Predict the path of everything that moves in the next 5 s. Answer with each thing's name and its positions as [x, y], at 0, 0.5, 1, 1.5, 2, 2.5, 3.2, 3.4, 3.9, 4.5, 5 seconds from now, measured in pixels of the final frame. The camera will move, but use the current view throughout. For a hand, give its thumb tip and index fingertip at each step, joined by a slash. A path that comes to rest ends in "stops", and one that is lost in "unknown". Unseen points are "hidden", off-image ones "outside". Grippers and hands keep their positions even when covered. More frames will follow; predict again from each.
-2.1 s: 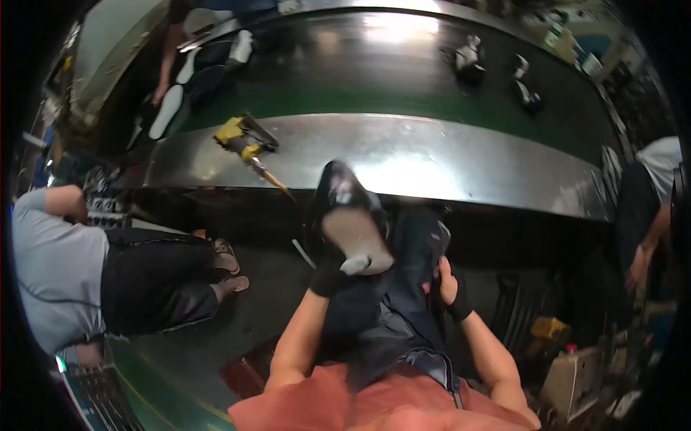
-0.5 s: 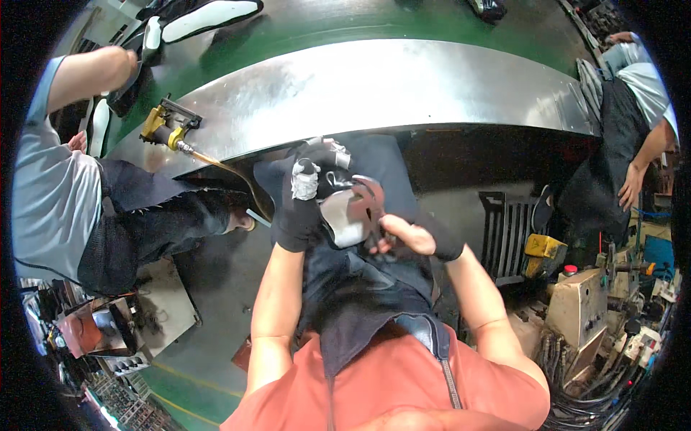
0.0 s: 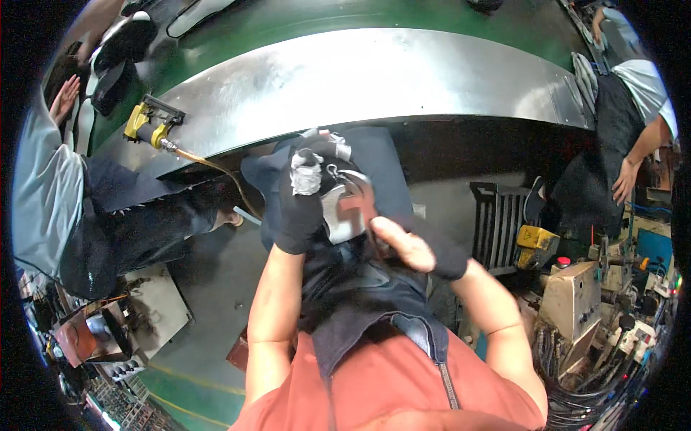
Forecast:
black shoe on a last with white insole: [338, 194] [336, 186] [338, 187] [337, 187] [331, 201] [332, 199] [331, 198] [334, 225] [343, 262] [342, 267] [357, 201]
metal lasting pliers: [362, 212] [351, 204] [364, 205] [353, 212] [342, 228] [358, 215] [358, 222] [362, 270] [376, 297] [390, 325] [377, 176]
left hand: [312, 154]/[331, 138] [311, 139]/[347, 149] [345, 167]/[352, 151] [324, 158]/[346, 155] [312, 184]/[338, 177] [297, 167]/[343, 166] [310, 181]/[345, 177] [309, 227]/[337, 216] [326, 244]/[352, 233] [294, 239]/[335, 216] [348, 199]/[322, 172]
right hand: [379, 223]/[363, 242] [351, 223]/[341, 203] [377, 220]/[367, 237] [351, 233]/[344, 225] [349, 241]/[340, 234] [365, 232]/[345, 240] [356, 242]/[348, 240] [353, 270]/[344, 260] [370, 322]/[368, 307] [383, 322]/[381, 305] [387, 167]/[376, 199]

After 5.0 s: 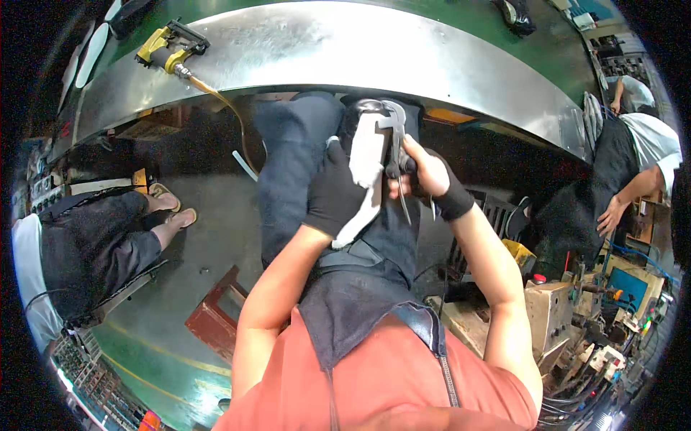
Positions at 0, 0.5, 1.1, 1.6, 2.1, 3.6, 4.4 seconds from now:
black shoe on a last with white insole: [364, 170] [381, 165] [374, 162] [370, 172] [381, 165] [376, 162] [374, 159]
metal lasting pliers: [395, 145] [392, 171] [408, 168] [391, 202] [402, 208] [383, 205] [394, 186]
left hand: [355, 166]/[334, 134] [376, 194]/[349, 161] [371, 165]/[341, 130] [352, 216]/[339, 191] [380, 221]/[342, 180] [354, 182]/[349, 157] [349, 135]/[370, 139]
right hand: [408, 139]/[388, 169] [407, 184]/[419, 189] [417, 176]/[434, 188] [403, 212]/[407, 218] [405, 220]/[406, 222] [397, 217]/[411, 224] [407, 204]/[413, 205]

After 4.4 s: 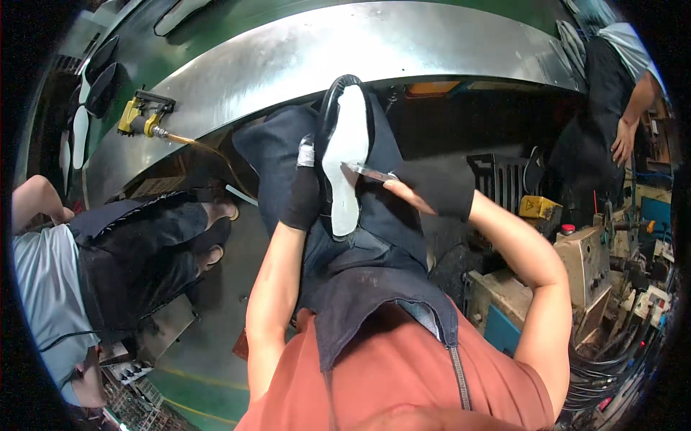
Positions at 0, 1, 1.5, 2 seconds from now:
metal lasting pliers: [370, 173] [348, 246] [395, 176] [404, 195]
left hand: [312, 140]/[338, 136] [360, 195]/[323, 145] [348, 157]/[337, 141] [354, 185]/[321, 139]
right hand: [385, 188]/[397, 187] [365, 224]/[373, 202] [404, 191]/[406, 204] [407, 199]/[393, 215]

